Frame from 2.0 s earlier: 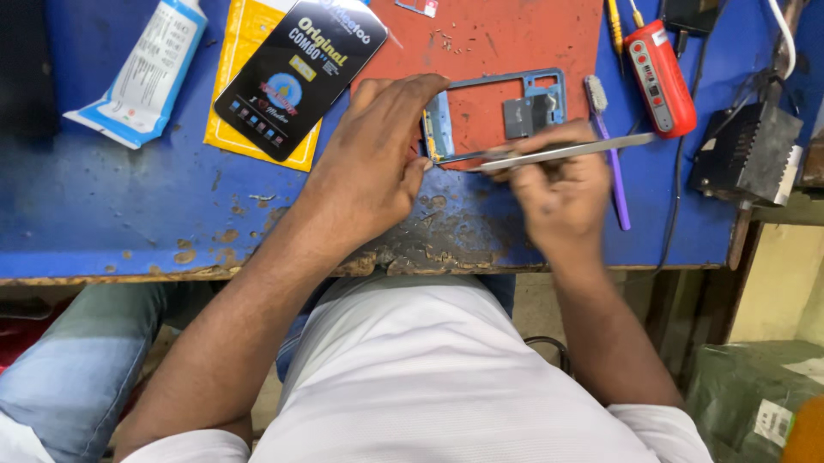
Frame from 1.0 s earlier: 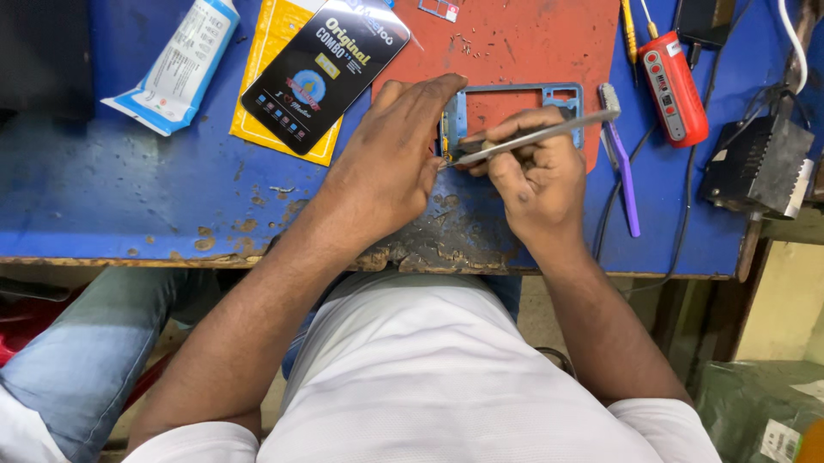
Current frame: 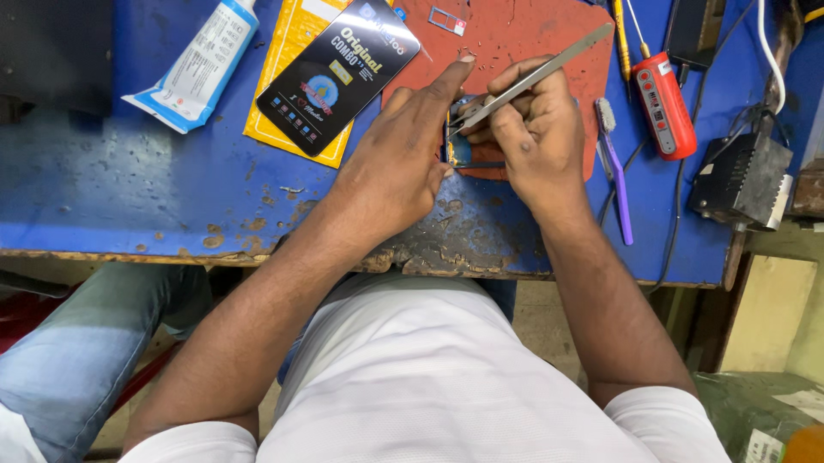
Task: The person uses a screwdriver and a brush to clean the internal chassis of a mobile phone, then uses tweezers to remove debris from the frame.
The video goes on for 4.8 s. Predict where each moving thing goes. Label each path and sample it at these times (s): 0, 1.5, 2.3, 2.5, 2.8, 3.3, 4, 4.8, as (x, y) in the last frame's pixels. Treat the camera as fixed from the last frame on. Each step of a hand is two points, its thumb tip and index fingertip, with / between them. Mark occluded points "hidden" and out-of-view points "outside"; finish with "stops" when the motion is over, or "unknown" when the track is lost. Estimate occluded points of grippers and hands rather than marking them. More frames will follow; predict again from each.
blue phone chassis frame: (496, 134) (508, 130) (521, 129) stops
metal scalpel tool: (532, 80) (567, 69) (638, 87) (602, 84) (672, 92) (667, 150) (649, 149) (630, 151)
left hand: (445, 170)/(459, 57) (452, 172)/(456, 120) stops
right hand: (504, 106)/(504, 84) (531, 81)/(541, 69) (596, 87)/(603, 83) (567, 91)/(576, 82) (631, 92)/(641, 87) (629, 146)/(638, 145) (614, 154)/(626, 144) (590, 150)/(599, 146)

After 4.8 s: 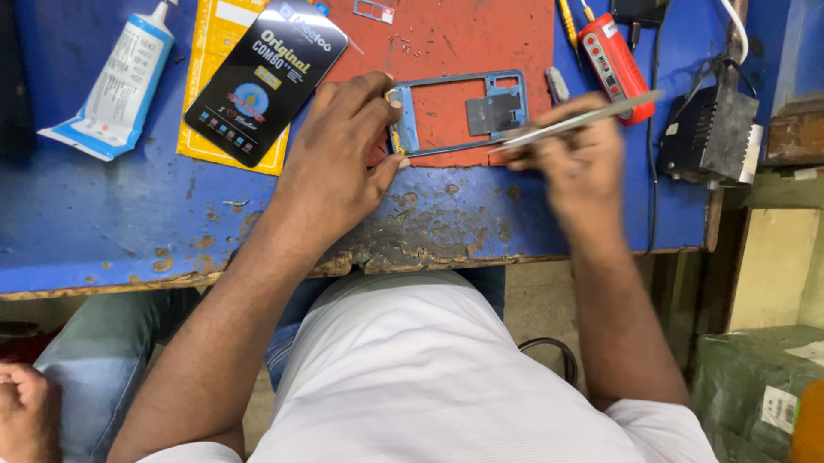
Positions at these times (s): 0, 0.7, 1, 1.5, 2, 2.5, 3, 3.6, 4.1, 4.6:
metal scalpel tool: (575, 122) (537, 110) (511, 110) (558, 98) (571, 92) (572, 95) (584, 92) (620, 81) (595, 96) (620, 115)
right hand: (537, 126)/(545, 121) (486, 129)/(506, 111) (461, 131)/(476, 123) (534, 125)/(520, 117) (554, 122)/(538, 111) (561, 121)/(541, 116) (559, 116)/(550, 115) (568, 94)/(579, 103) (552, 112)/(564, 112) (622, 127)/(631, 114)

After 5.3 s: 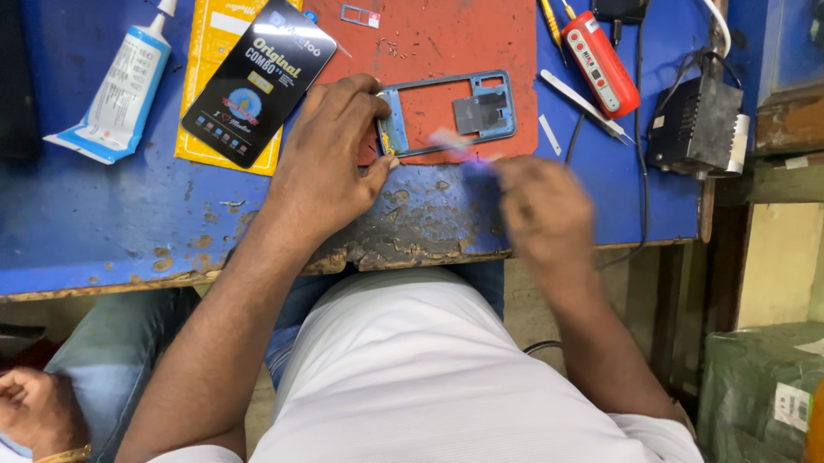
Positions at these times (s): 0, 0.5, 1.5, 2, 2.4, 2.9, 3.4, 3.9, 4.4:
purple toothbrush: (496, 170) (551, 164) (535, 97) (504, 110) (533, 107) (434, 117) (434, 154) (440, 176) (485, 171)
left hand: (390, 164)/(383, 113) (386, 165)/(381, 122) (390, 166)/(383, 125) (385, 169)/(380, 125) (391, 171)/(380, 128) (391, 167)/(378, 131) (386, 167)/(374, 79) (360, 173)/(367, 55) (366, 166)/(377, 76)
right hand: (511, 183)/(505, 161) (547, 174)/(553, 158) (537, 104)/(542, 99) (511, 121)/(517, 113) (535, 115)/(540, 111) (441, 128)/(444, 118) (440, 168)/(436, 151) (446, 187)/(443, 173) (487, 182)/(486, 170)

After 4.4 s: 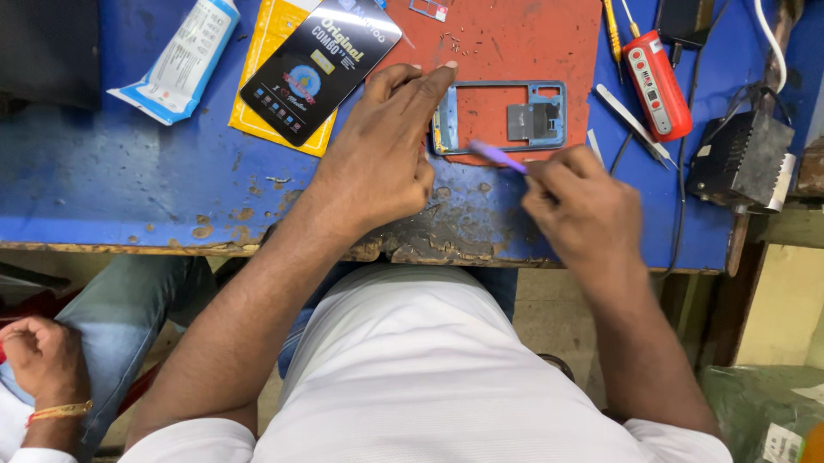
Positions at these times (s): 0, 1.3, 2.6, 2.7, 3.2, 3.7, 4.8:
purple toothbrush: (529, 171) (596, 173) (525, 112) (566, 116) (485, 119) (480, 167) (599, 174)
left hand: (415, 153)/(442, 63) (442, 161)/(455, 67) (441, 160)/(451, 50) (441, 161)/(449, 52) (441, 164)/(442, 40) (427, 162)/(445, 44) (439, 160)/(450, 56)
right hand: (530, 181)/(531, 170) (600, 181)/(606, 169) (531, 127)/(536, 119) (564, 121)/(572, 115) (488, 125)/(492, 116) (475, 174)/(479, 165) (591, 183)/(598, 173)

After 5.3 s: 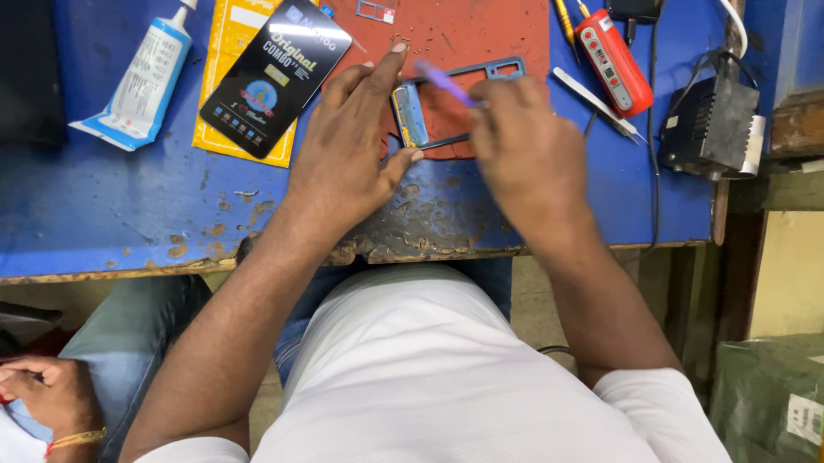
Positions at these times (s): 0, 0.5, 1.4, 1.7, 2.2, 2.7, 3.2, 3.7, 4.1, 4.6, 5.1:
blue phone chassis frame: (461, 104) (462, 105) (464, 104) (461, 103) (463, 104) (468, 94) (489, 8) (484, 68) (465, 133) (449, 153) (444, 155)
purple toothbrush: (474, 105) (540, 81) (588, 158) (569, 149) (609, 145) (586, 156) (600, 184) stops
left hand: (417, 161)/(395, 48) (416, 159)/(392, 47) (419, 159)/(398, 60) (416, 158)/(396, 62) (415, 156)/(405, 69) (418, 148)/(392, 74) (375, 93)/(400, 78) (398, 141)/(448, 138) (410, 150)/(420, 125) (407, 152)/(413, 152) (404, 155)/(411, 155)
right hand: (480, 117)/(484, 102) (549, 97)/(551, 90) (588, 166)/(592, 153) (566, 159)/(571, 147) (608, 155)/(611, 145) (589, 155)/(597, 148) (535, 146)/(539, 116) (516, 102)/(514, 80) (503, 114)/(504, 96) (481, 127)/(491, 118) (478, 129)/(489, 122)

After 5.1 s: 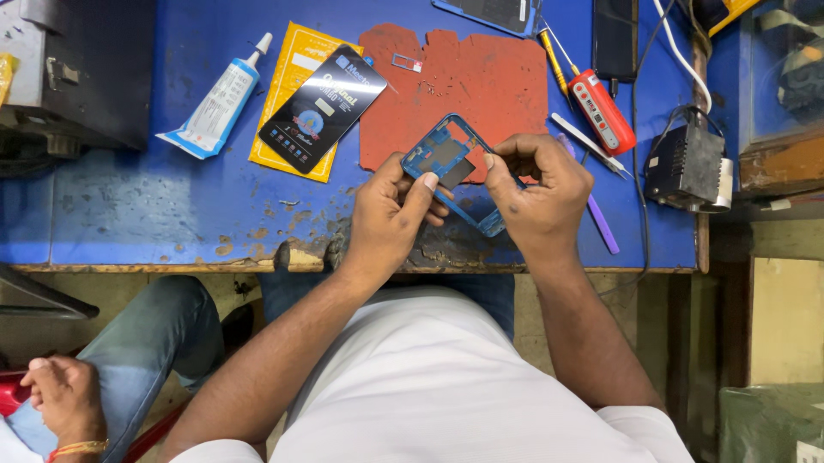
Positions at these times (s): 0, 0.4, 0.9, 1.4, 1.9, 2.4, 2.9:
right hand: (493, 155)/(502, 149) (490, 155)/(501, 152) (488, 156)/(500, 147) (482, 145)/(492, 142) (479, 139)/(488, 138) (477, 137)/(486, 135) (477, 183)/(503, 130)

